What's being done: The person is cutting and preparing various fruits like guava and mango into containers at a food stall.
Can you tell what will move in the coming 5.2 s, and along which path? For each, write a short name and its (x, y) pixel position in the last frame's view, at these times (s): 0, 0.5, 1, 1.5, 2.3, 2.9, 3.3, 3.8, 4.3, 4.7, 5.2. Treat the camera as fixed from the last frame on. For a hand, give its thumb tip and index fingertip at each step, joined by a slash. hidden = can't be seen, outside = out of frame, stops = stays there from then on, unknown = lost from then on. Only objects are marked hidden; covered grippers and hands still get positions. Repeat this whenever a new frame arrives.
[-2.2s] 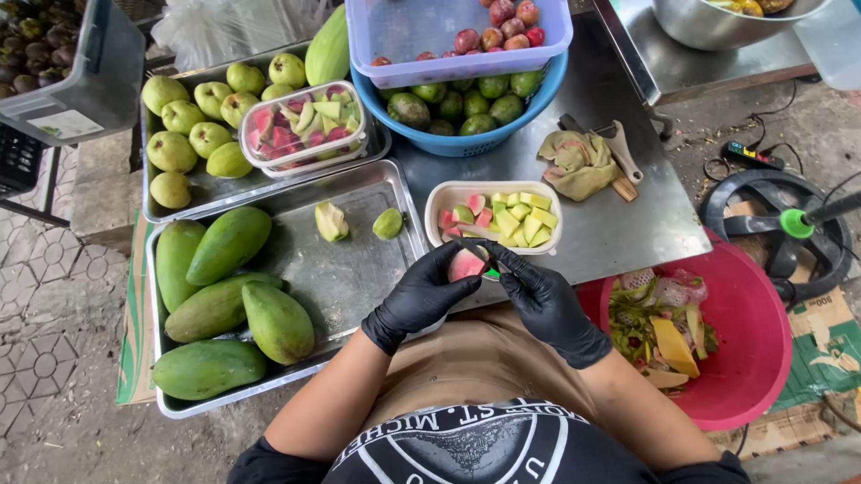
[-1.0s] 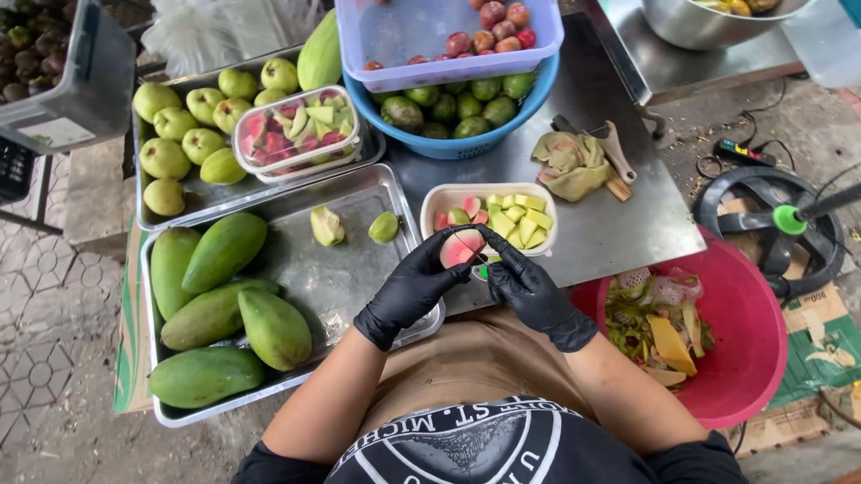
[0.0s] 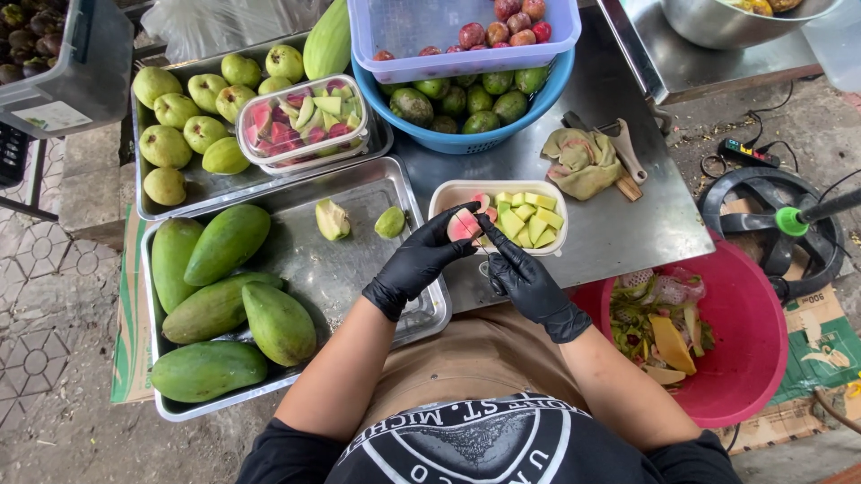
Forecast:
yellow-handled knife: (487, 243) (486, 242) (503, 239) (517, 246) (518, 258) (498, 254) (490, 259) (590, 255) (537, 286) (500, 267) (559, 253)
pink guava wedge with green skin: (390, 222) (390, 222) (390, 222) (390, 222) (390, 222) (390, 222) (390, 222) (391, 222) (381, 212) (445, 237) (516, 256)
left hand: (471, 243)/(475, 210) (478, 242)/(483, 213) (467, 225)/(468, 184) (460, 225)/(458, 198) (440, 228)/(434, 181) (463, 236)/(450, 192) (455, 236)/(447, 199) (397, 251)/(383, 203) (375, 225)/(375, 199) (451, 265)/(451, 215) (501, 237)/(525, 235)
right hand: (492, 266)/(483, 227) (481, 247)/(481, 209) (507, 240)/(501, 220) (524, 248)/(511, 230) (506, 245)/(511, 216) (498, 246)/(492, 224) (486, 248)/(483, 226) (598, 244)/(576, 225) (553, 278)/(531, 253) (504, 281)/(504, 237) (555, 276)/(551, 240)

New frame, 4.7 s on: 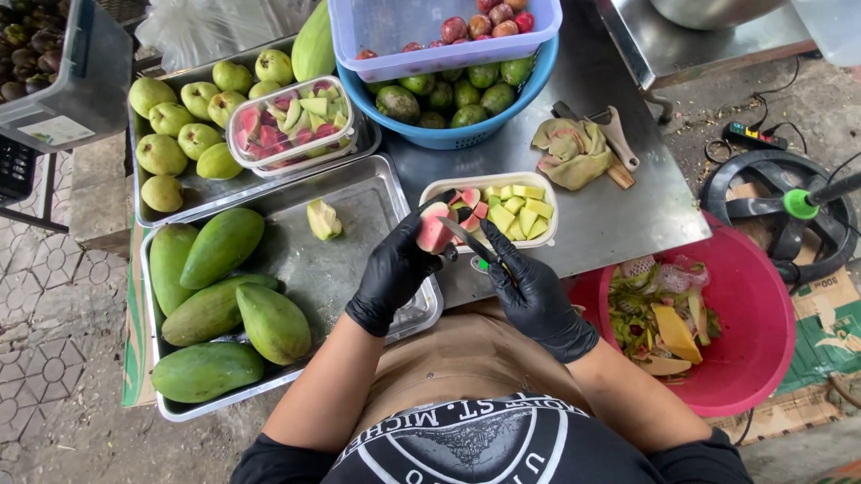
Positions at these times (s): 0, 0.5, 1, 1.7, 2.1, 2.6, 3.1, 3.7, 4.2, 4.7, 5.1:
yellow-handled knife: (487, 255) (547, 240) (737, 299) (702, 293) (725, 301) (665, 266) (716, 282) (480, 242) (469, 236) (469, 188) (466, 228)
pink guava wedge with green skin: (435, 229) (508, 244) (645, 233) (684, 249) (671, 261) (645, 267) (531, 218) (458, 219) (441, 224) (415, 213) (431, 211)
left hand: (442, 257)/(441, 207) (489, 226)/(514, 224) (620, 228)/(643, 225) (665, 248)/(680, 227) (660, 277)/(681, 239) (641, 286)/(659, 254) (528, 232)/(537, 200) (467, 235)/(469, 203) (448, 240)/(453, 219) (416, 220)/(417, 196) (441, 224)/(441, 189)
right hand: (492, 269)/(489, 225) (544, 263)/(539, 228) (737, 321)/(771, 290) (719, 297)/(704, 282) (731, 318)/(726, 304) (666, 288)/(675, 260) (714, 292)/(717, 273) (484, 245)/(477, 204) (471, 227)/(465, 206) (468, 190)/(465, 181) (471, 242)/(455, 206)

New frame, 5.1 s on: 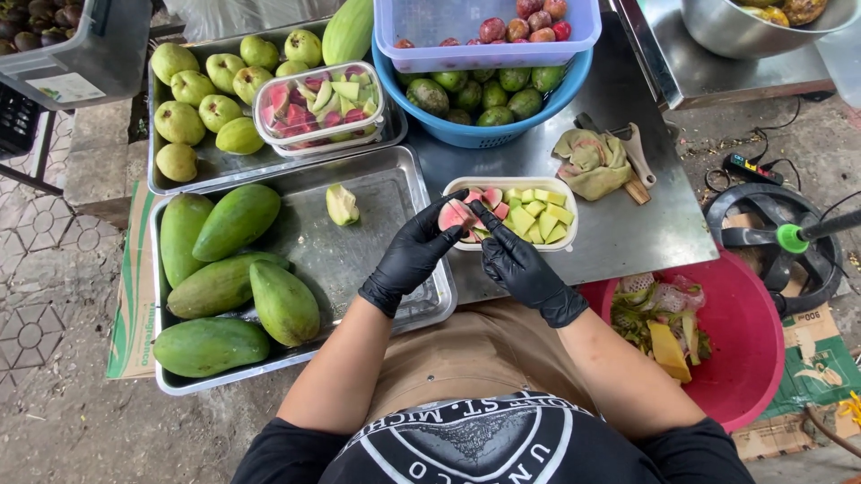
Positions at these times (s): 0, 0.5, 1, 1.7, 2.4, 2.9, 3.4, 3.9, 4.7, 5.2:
yellow-handled knife: (484, 237) (484, 231) (481, 230) (480, 228) (504, 225) (498, 244) (514, 229) (491, 220) (640, 246) (515, 261)
partly cut pale green fruit: (342, 204) (342, 204) (342, 204) (342, 204) (342, 204) (342, 204) (342, 204) (342, 204) (325, 189) (440, 205)
left hand: (461, 230)/(462, 195) (472, 234)/(474, 205) (461, 228)/(470, 213) (470, 232)/(475, 208) (447, 219)/(448, 194) (455, 210)/(457, 187) (446, 233)/(446, 204) (452, 222)/(450, 205) (333, 187)/(320, 181) (396, 179)/(450, 175)
right hand: (488, 251)/(475, 213) (475, 240)/(470, 211) (478, 231)/(464, 218) (481, 233)/(468, 215) (509, 205)/(495, 215) (503, 232)/(492, 235) (511, 226)/(501, 222) (474, 231)/(486, 219) (632, 256)/(633, 229) (519, 284)/(509, 256)

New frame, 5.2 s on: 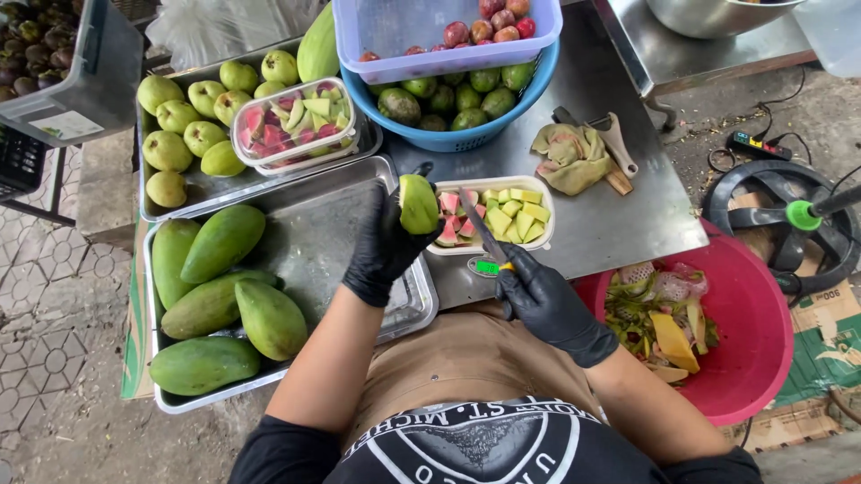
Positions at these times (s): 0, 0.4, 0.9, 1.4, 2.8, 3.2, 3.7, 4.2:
yellow-handled knife: (496, 254) (492, 246) (482, 243) (484, 244) (480, 246) (480, 238) (497, 215) (499, 231)
partly cut pale green fruit: (417, 204) (447, 207) (442, 212) (455, 220) (439, 220) (450, 222) (462, 207) (454, 214)
left hand: (369, 184)/(426, 175) (468, 226)/(456, 173) (479, 214)/(459, 194) (479, 228)/(474, 204) (465, 212)/(438, 184) (463, 214)/(451, 182) (487, 199)/(483, 192) (417, 191)/(453, 187)
right hand: (502, 277)/(492, 250) (499, 270)/(498, 235) (491, 259)/(493, 254) (487, 259)/(486, 247) (485, 258)/(485, 247) (477, 258)/(478, 248) (505, 226)/(505, 230) (504, 246)/(505, 231)

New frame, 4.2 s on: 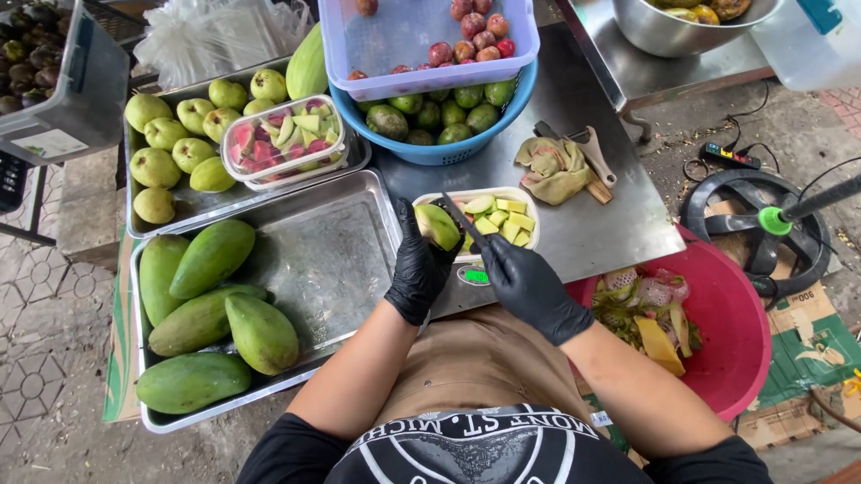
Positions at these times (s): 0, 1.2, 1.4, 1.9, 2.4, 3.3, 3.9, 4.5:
yellow-handled knife: (480, 242) (361, 219) (370, 228) (486, 235) (514, 222) (490, 236) (473, 238) (471, 243)
partly cut pale green fruit: (436, 226) (344, 231) (347, 237) (452, 219) (474, 225) (432, 218) (439, 217) (443, 218)
left hand: (400, 205)/(436, 200) (366, 216)/(357, 203) (361, 219)/(355, 216) (467, 213)/(463, 199) (493, 231)/(497, 202) (397, 198)/(438, 191) (458, 221)/(455, 201) (469, 223)/(460, 183)
right hand: (486, 257)/(486, 242) (388, 245)/(387, 237) (394, 238)/(398, 233) (484, 243)/(470, 248) (497, 229)/(494, 216) (492, 242)/(483, 225) (482, 258)/(481, 248) (476, 255)/(473, 250)

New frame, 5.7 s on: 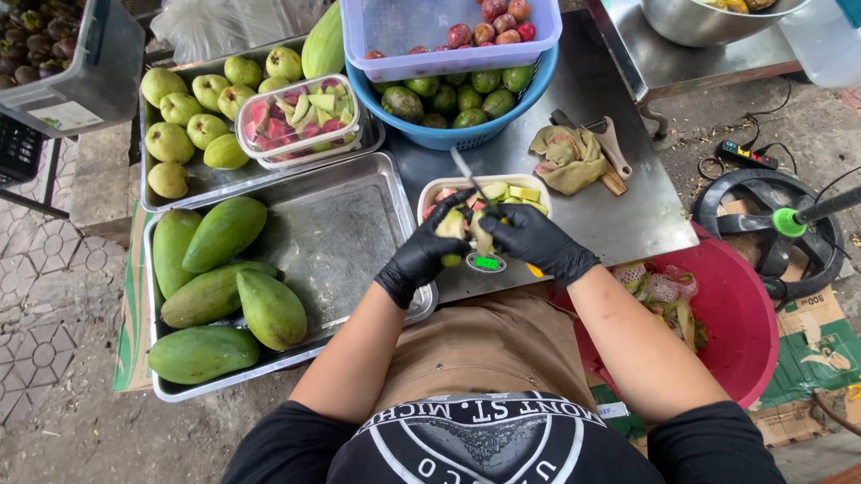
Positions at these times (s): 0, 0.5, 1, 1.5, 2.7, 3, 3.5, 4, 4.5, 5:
yellow-handled knife: (491, 206) (493, 224) (453, 225) (401, 211) (339, 202) (345, 181) (319, 187) (345, 180) (371, 173) (434, 231)
partly cut pale green fruit: (451, 229) (420, 213) (444, 210) (393, 197) (333, 198) (325, 199) (317, 197) (320, 198) (319, 191) (400, 194)
left hand: (467, 246)/(473, 192) (386, 182)/(423, 177) (409, 193)/(432, 179) (398, 202)/(372, 182) (303, 196)/(321, 196) (288, 194)/(303, 194) (307, 190)/(311, 188) (312, 186)/(311, 184) (284, 169)/(313, 166) (380, 169)/(406, 171)
right hand: (485, 223)/(479, 221) (489, 234)/(486, 208) (460, 234)/(461, 193) (406, 220)/(399, 191) (341, 208)/(347, 194) (331, 208)/(333, 185) (316, 189)/(330, 187) (326, 191)/(330, 192) (368, 161)/(356, 155) (448, 242)/(422, 203)

